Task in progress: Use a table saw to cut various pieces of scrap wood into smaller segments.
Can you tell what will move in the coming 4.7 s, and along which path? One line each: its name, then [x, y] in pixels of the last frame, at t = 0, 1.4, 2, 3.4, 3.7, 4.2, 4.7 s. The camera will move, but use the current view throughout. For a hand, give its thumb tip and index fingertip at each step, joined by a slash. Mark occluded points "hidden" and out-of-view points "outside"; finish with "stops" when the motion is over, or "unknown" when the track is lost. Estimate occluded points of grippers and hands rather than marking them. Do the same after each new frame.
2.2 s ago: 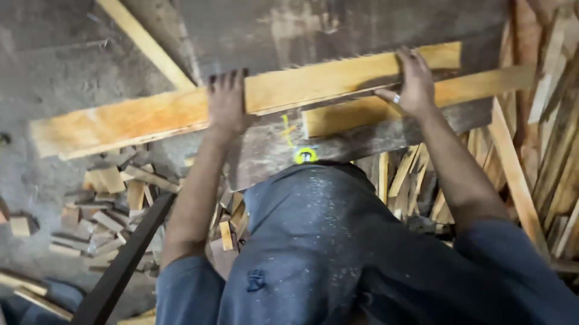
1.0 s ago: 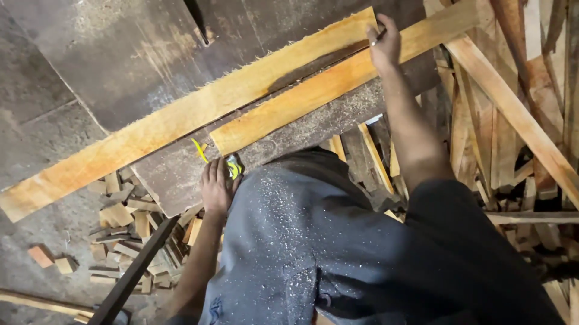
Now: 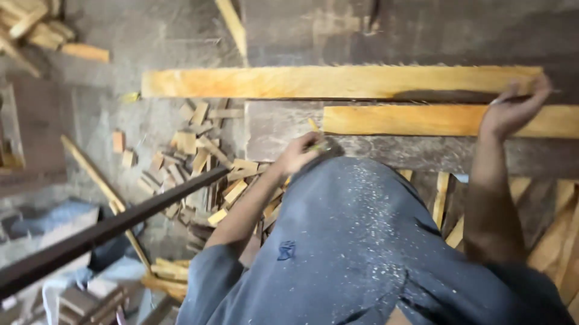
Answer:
long stacked wooden planks: [342, 83] [296, 76] [310, 85] stops
yellow tape measure: [324, 146] [299, 138] [309, 135] [323, 74] [325, 76] [326, 78] [321, 80]
black pencil: hidden [337, 87] [377, 134] [520, 94] [521, 103] [481, 99] [441, 89]
left hand: [320, 151]/[321, 140] [284, 114]/[274, 105] [312, 144]/[311, 123] [328, 81]/[331, 70] stops
right hand: [524, 79]/[508, 88] [324, 97]/[328, 74] [366, 125]/[374, 119] [518, 76]/[527, 83] [521, 84]/[530, 88] [458, 79]/[449, 77] [418, 82]/[418, 82]

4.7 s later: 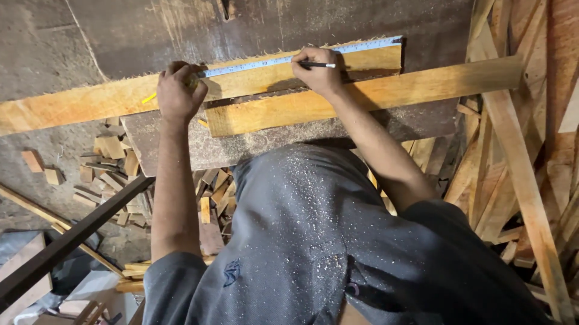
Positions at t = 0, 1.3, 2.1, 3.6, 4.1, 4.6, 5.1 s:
long stacked wooden planks: [199, 88] [199, 88] [179, 87] [127, 62] [124, 58] [126, 50] [126, 36]
yellow tape measure: [190, 82] [255, 140] [242, 151] stops
black pencil: [317, 64] [323, 109] [378, 60] [271, 32] [271, 25] [273, 18] [274, 5]
left hand: [200, 83]/[201, 70] [270, 150]/[252, 124] [181, 106]/[158, 69] [190, 72]/[176, 30] [191, 68]/[174, 27] [189, 62]/[173, 17] [188, 51]/[170, 2]
right hand: [293, 61]/[294, 62] [317, 80]/[323, 69] [371, 45]/[383, 39] [263, 70]/[262, 19] [264, 64]/[260, 12] [264, 59]/[262, 4] [266, 46]/outside

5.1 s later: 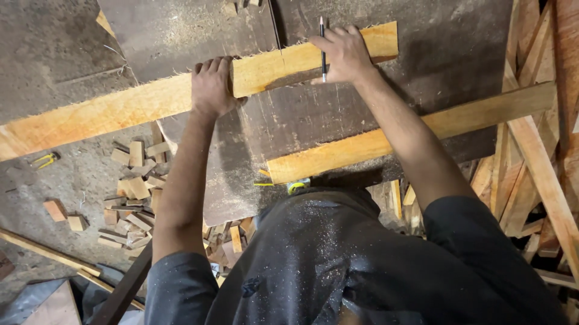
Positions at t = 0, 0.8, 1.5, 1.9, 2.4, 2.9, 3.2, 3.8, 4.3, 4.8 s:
long stacked wooden planks: [188, 92] [187, 80] [181, 68] [136, 113] [206, 144] [212, 169] [179, 191] [179, 191] [207, 167] [225, 175]
short wood piece with dark edge: hidden hidden hidden [363, 46] [409, 110] [409, 119] [409, 119] [422, 134] [436, 131] [321, 138]
short plain wood piece: hidden hidden hidden hidden [397, 63] [372, 65] [288, 134] [50, 147] hidden hidden
black pencil: [323, 50] [322, 38] [318, 22] [354, 40] [398, 117] [398, 70] [321, 130] [391, 153] [360, 148] [328, 142]
left hand: [243, 98]/[228, 56] [241, 89]/[226, 44] [238, 74]/[222, 30] [232, 81]/[203, 47] [309, 144]/[300, 107] [329, 157]/[311, 112] [279, 151]/[278, 137] [59, 157]/[75, 158] [274, 169]/[259, 122] [285, 176]/[259, 133]
right hand: [314, 87]/[312, 36] [312, 77]/[311, 25] [309, 63]/[307, 7] [337, 73]/[347, 19] [386, 141]/[385, 104] [379, 89]/[387, 49] [312, 152]/[302, 113] [370, 142]/[393, 135] [428, 143]/[443, 138] [336, 158]/[318, 125]

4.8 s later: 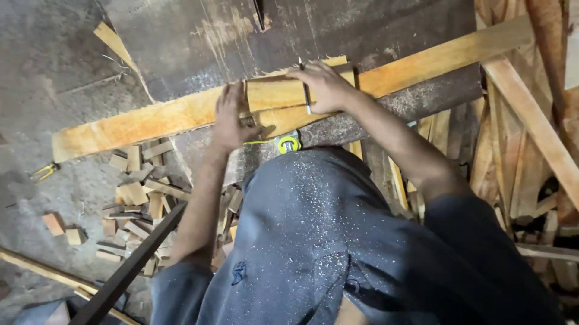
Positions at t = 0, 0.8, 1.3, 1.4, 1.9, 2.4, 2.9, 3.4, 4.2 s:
short wood piece with dark edge: [300, 91] [307, 82] [311, 71] [294, 68] [305, 71] [298, 79] stops
yellow tape measure: [289, 144] [300, 139] [302, 144] [302, 144] [298, 135] [293, 145] [275, 110] [218, 99] [219, 98]
black pencil: [305, 87] [360, 113] [378, 62] [375, 54] [356, 56] [320, 144] [352, 91] [331, 69] [283, 65]
left hand: [267, 129]/[237, 82] [301, 152]/[299, 128] [325, 80]/[312, 41] [305, 68]/[291, 42] [296, 138]/[298, 126] [296, 159]/[295, 129] [289, 114]/[281, 92] [225, 99]/[221, 83] [224, 99]/[223, 83]
right hand: [315, 105]/[293, 69] [350, 98]/[360, 97] [354, 53]/[368, 51] [347, 50]/[363, 46] [338, 54]/[353, 40] [306, 136]/[314, 134] [334, 84]/[343, 81] [306, 55]/[300, 56] [263, 78]/[265, 78]

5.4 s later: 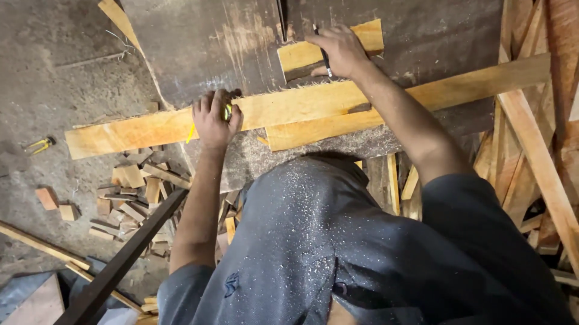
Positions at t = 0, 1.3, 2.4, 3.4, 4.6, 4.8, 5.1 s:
long stacked wooden planks: [219, 119] [219, 115] [218, 112] [217, 132] [154, 128] [158, 122] [164, 123]
short wood piece with dark edge: [330, 51] [328, 26] [324, 2] outside [196, 207] [207, 203] [188, 199]
yellow tape measure: [226, 110] [227, 109] [226, 104] [211, 110] hidden hidden hidden
black pencil: [323, 52] [321, 29] [316, 5] outside [213, 139] stops
left hand: [234, 104]/[222, 89] [236, 102]/[223, 86] [234, 98]/[222, 82] [231, 109]/[219, 94] [196, 209]/[207, 207] [207, 204]/[218, 204] [196, 203]/[204, 205]
right hand: [313, 79]/[307, 35] [310, 57]/[304, 10] [305, 33]/outside outside [205, 142]/[192, 123] [205, 139]/[195, 121] [207, 140]/[198, 122]

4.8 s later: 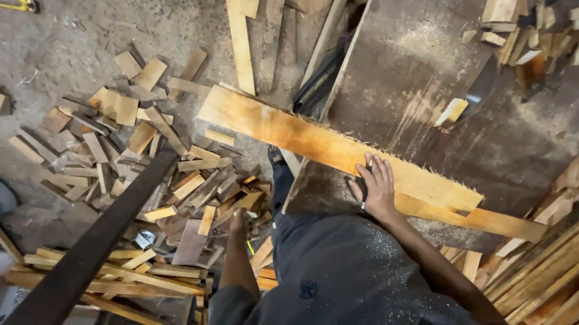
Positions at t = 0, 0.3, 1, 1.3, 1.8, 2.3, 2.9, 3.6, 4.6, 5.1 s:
long stacked wooden planks: [337, 150] [334, 148] [343, 151] [358, 157] [370, 151] [380, 158] [397, 157] [421, 148] [457, 180] [457, 180]
short wood piece with dark edge: [246, 206] [231, 193] [227, 191] outside hidden hidden hidden hidden hidden hidden
yellow tape measure: hidden hidden hidden hidden hidden [257, 179] [380, 203] [380, 203] [425, 207] [365, 136]
black pencil: [365, 188] [362, 187] [357, 187] [362, 183] [360, 173] [376, 173] [471, 221] [487, 191] [425, 198] [489, 196]
left hand: [240, 205]/[248, 210] [232, 199]/[236, 204] [222, 191]/[228, 200] [140, 17]/[129, 21] [194, 141]/[190, 150] [267, 175]/[256, 163] [368, 182]/[378, 156] [382, 149]/[396, 119] [413, 206]/[415, 179] [360, 136]/[362, 122]
right hand: [352, 182]/[359, 166] [348, 182]/[356, 166] [346, 179]/[354, 166] [350, 179]/[357, 164] [348, 167]/[357, 154] [363, 173]/[372, 158] [469, 208]/[487, 209] [485, 180]/[494, 177] [412, 194]/[416, 188] [491, 179]/[495, 182]

